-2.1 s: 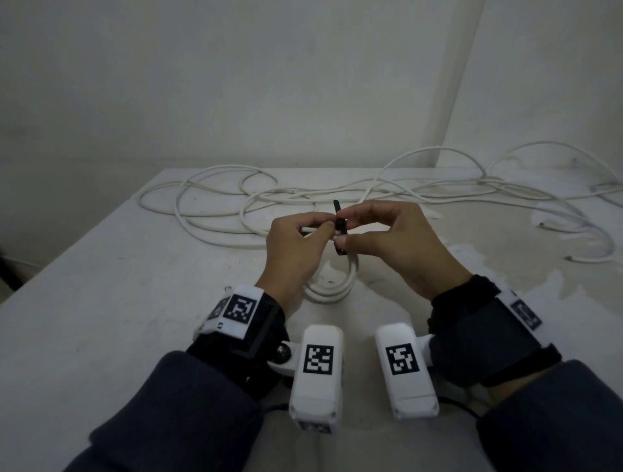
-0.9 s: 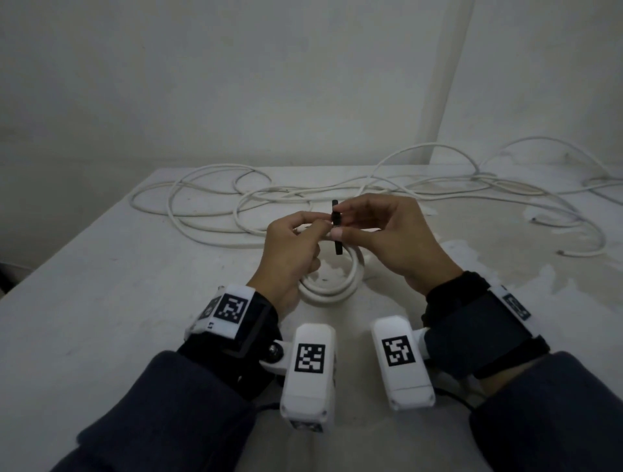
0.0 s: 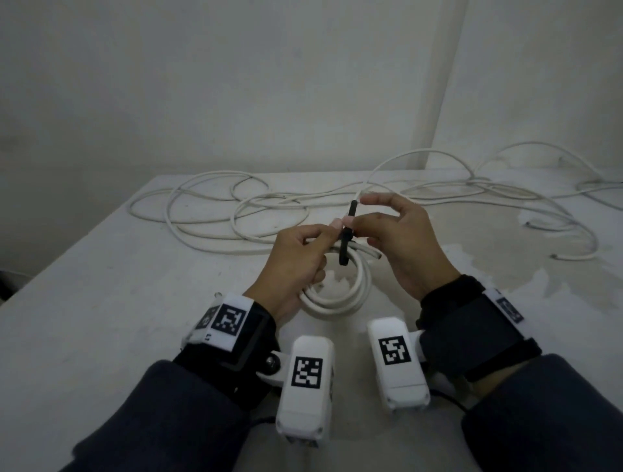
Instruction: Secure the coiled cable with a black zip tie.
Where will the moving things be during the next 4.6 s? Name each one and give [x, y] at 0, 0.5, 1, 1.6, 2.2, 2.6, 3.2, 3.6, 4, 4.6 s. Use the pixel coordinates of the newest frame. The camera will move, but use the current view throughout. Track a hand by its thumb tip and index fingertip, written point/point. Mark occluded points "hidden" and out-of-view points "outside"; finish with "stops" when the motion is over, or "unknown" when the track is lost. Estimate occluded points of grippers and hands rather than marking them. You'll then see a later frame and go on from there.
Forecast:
coiled white cable: [337, 286] [335, 298] [323, 274] [327, 274] [334, 284] [336, 290] [331, 277] [347, 268] [339, 282] [337, 282]
black zip tie: [347, 235] [355, 235] [312, 221] [323, 226] [340, 240] [352, 238] [330, 230] [335, 222] [319, 234] [327, 224]
left hand: [338, 220]/[348, 236] [349, 232]/[353, 247] [308, 214]/[317, 229] [320, 218]/[324, 233] [336, 229]/[338, 243] [346, 237]/[347, 250] [324, 227]/[319, 236] [323, 235]/[321, 231] [323, 249]/[345, 249] [339, 223]/[334, 243]
right hand: [346, 220]/[356, 203] [362, 209]/[371, 214] [339, 251]/[345, 241] [335, 234]/[335, 233] [344, 211]/[344, 235] [351, 221]/[356, 238] [332, 259]/[339, 241] [345, 243]/[345, 231] [334, 257]/[332, 243] [346, 239]/[338, 228]

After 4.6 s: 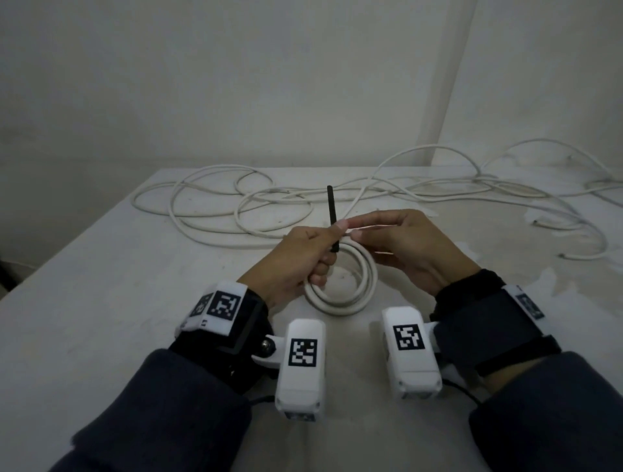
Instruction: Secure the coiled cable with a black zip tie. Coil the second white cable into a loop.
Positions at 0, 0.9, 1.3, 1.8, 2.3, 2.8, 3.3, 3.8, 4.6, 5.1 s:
coiled white cable: [342, 278] [337, 273] [329, 268] [336, 269] [339, 282] [354, 289] [352, 291] [395, 272] outside outside
black zip tie: [333, 220] [324, 221] [309, 214] [317, 222] [331, 223] [359, 215] [368, 210] [413, 189] outside outside
left hand: [345, 218]/[339, 239] [333, 217]/[340, 235] [323, 212]/[327, 228] [333, 211]/[331, 233] [343, 243]/[350, 244] [363, 227]/[352, 241] [365, 231]/[347, 244] [404, 213]/[385, 225] [514, 157]/[489, 134] [455, 148]/[450, 156]
right hand: [352, 235]/[344, 224] [354, 230]/[356, 233] [350, 241]/[347, 225] [355, 240]/[364, 214] [352, 244]/[345, 232] [352, 217]/[345, 226] [359, 217]/[361, 224] [400, 192]/[404, 201] outside outside

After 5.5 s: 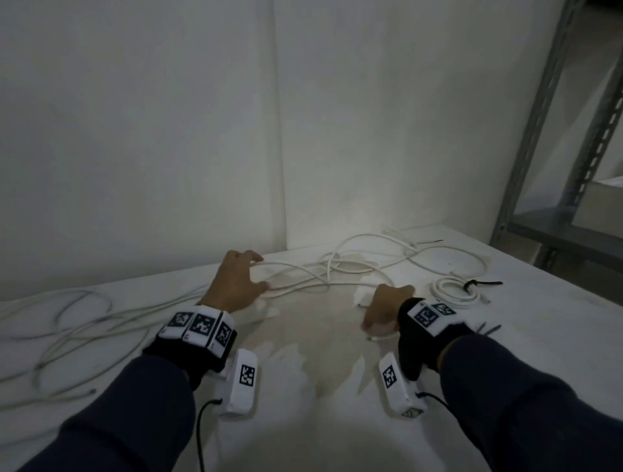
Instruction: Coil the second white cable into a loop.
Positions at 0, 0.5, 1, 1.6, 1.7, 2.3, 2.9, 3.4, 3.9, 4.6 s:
long white cable: [302, 286] [292, 255] [264, 344] [256, 300] [279, 291] [273, 265] [261, 259] [197, 343] [169, 288] outside
left hand: [268, 283]/[258, 260] [265, 288]/[271, 319] [211, 261]/[218, 261] [171, 367]/[157, 350] [147, 380]/[131, 345] [178, 299]/[187, 310] [183, 225]/[182, 216] [120, 259]/[132, 266] outside [3, 337]/[34, 328]
right hand: [368, 316]/[378, 301] [358, 310]/[342, 314] [354, 374]/[326, 389] [243, 289]/[231, 291] [259, 285]/[241, 287] [245, 264]/[244, 281] [265, 264]/[262, 270] [220, 266]/[226, 242] [126, 313]/[132, 361] [172, 406]/[165, 400]

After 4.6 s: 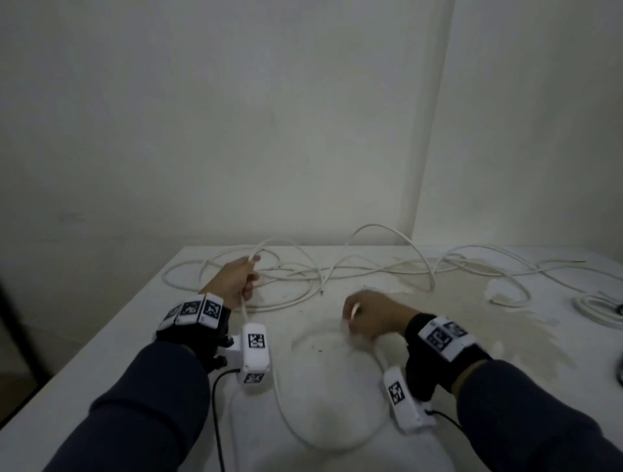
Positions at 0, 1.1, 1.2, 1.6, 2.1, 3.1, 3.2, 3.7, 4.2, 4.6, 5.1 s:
long white cable: [292, 428] [295, 292] [291, 297] [285, 302] [304, 301] [297, 308] [295, 308] [295, 306] [301, 302] [312, 311] [321, 294]
left hand: [251, 259]/[259, 259] [285, 282]/[296, 286] [281, 286]/[294, 288] [287, 280]/[302, 290] [325, 306]/[327, 311] [323, 307]/[327, 311] [324, 307]/[318, 311] [324, 300]/[323, 304] [323, 302]/[331, 295] [296, 287]/[300, 290] [320, 291]/[334, 284]
right hand: [349, 330]/[346, 324] [369, 296]/[377, 283] [368, 297]/[377, 282] [336, 291]/[328, 295] [332, 313]/[338, 307] [326, 311]/[334, 290] [327, 318]/[334, 292] [324, 330]/[321, 299] [342, 287]/[340, 281] [353, 282]/[347, 281] [338, 294]/[326, 292]

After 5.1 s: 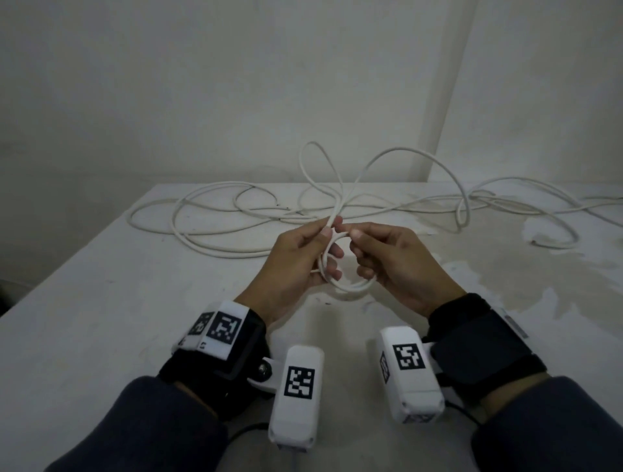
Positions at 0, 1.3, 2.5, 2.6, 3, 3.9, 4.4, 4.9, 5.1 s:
long white cable: [329, 234] [335, 265] [345, 254] [342, 256] [343, 272] [336, 253] [337, 250] [342, 256] [346, 256]
left hand: [328, 230]/[345, 221] [334, 209]/[320, 206] [319, 221]/[324, 205] [325, 219]/[330, 201] [334, 236]/[348, 225] [316, 227]/[336, 221] [311, 230]/[328, 229] [323, 239]/[347, 242] [329, 240]/[342, 242]
right hand: [351, 233]/[335, 230] [334, 227]/[357, 238] [373, 216]/[394, 232] [360, 224]/[380, 236] [339, 238]/[350, 248] [342, 239]/[342, 229] [352, 224]/[344, 227] [354, 226]/[345, 231] [358, 228]/[348, 233]

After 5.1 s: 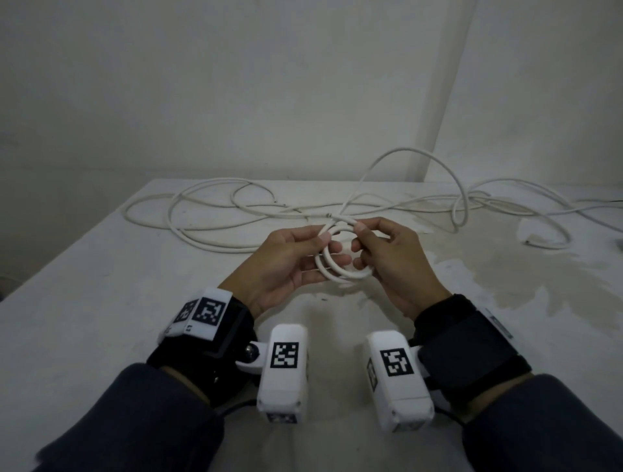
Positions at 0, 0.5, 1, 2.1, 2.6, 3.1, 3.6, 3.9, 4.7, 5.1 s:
long white cable: [344, 252] [340, 257] [341, 260] [336, 269] [331, 269] [332, 240] [349, 205] [391, 194] [349, 224] [345, 234]
left hand: [326, 236]/[339, 238] [319, 235]/[336, 239] [320, 223]/[338, 238] [323, 240]/[340, 246] [330, 225]/[332, 247] [318, 199]/[337, 204] [381, 279]/[391, 279] [343, 235]/[354, 229] [310, 214]/[325, 224] [325, 221]/[336, 204]
right hand: [356, 224]/[346, 229] [347, 246]/[341, 244] [341, 241]/[332, 236] [340, 249]/[340, 241] [332, 241]/[337, 212] [342, 219]/[349, 222] [374, 191]/[378, 194] [416, 186]/[423, 189] [373, 212]/[382, 215] [360, 222]/[369, 225]

